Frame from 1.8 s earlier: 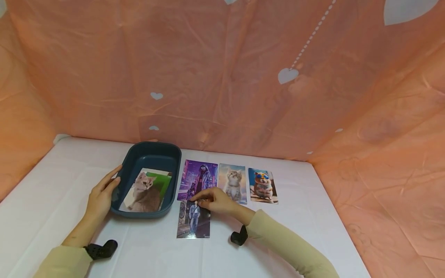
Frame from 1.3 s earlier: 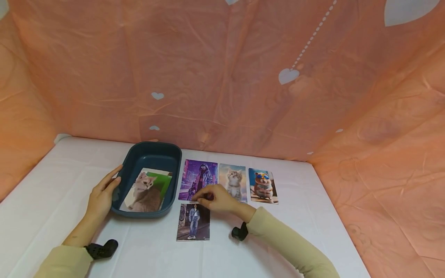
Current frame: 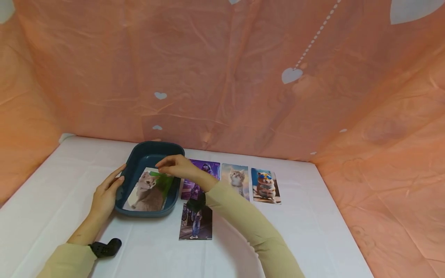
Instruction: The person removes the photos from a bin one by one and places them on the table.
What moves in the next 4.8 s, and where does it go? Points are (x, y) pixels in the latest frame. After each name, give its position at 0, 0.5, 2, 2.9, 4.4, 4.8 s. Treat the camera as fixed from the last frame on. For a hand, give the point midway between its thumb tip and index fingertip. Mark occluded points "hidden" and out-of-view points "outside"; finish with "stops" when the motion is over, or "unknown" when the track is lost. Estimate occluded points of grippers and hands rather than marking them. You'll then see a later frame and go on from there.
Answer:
photo of a cat on a green background: (149, 192) (149, 191) (152, 182) (201, 196) (238, 228) (229, 234)
right hand: (155, 169) (148, 172) (156, 162) (197, 176) (229, 201) (232, 198)

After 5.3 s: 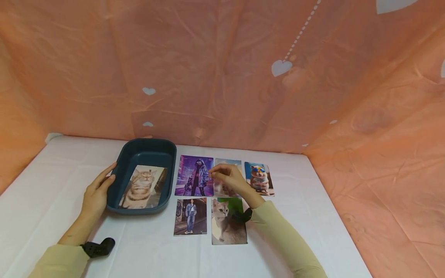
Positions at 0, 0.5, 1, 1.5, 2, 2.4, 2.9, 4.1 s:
right hand: (208, 173) (179, 160) (153, 155) (140, 160) (139, 164) (138, 167) (138, 173) (140, 162)

